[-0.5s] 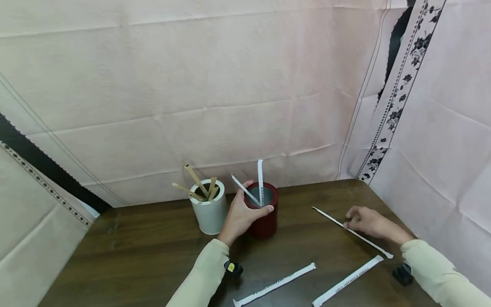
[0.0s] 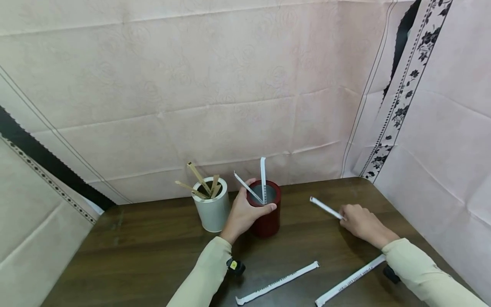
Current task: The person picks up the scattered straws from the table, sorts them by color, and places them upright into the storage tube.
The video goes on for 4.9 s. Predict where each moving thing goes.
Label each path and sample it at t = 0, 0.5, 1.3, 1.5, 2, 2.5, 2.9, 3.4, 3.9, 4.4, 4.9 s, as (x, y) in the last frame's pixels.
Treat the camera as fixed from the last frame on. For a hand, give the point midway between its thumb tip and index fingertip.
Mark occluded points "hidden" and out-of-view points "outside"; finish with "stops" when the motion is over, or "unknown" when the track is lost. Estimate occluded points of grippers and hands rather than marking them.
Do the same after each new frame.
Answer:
white paper-wrapped straw: (343, 199) (327, 156) (275, 185) (272, 189) (277, 187) stops
white paper-wrapped straw: (351, 280) (351, 280) (351, 280) (351, 280) (351, 280) (350, 278) (347, 260) (325, 188) (281, 162) (294, 168) (277, 195)

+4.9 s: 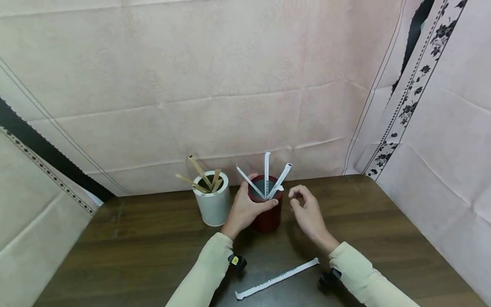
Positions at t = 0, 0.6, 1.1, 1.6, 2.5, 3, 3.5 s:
white paper-wrapped straw: (278, 279) (278, 279) (278, 279) (285, 277) (249, 217) (246, 171) (260, 191)
left hand: (265, 187) (261, 187) (261, 209) (285, 276) (254, 213) (244, 170) (251, 187)
right hand: (288, 196) (267, 189) stops

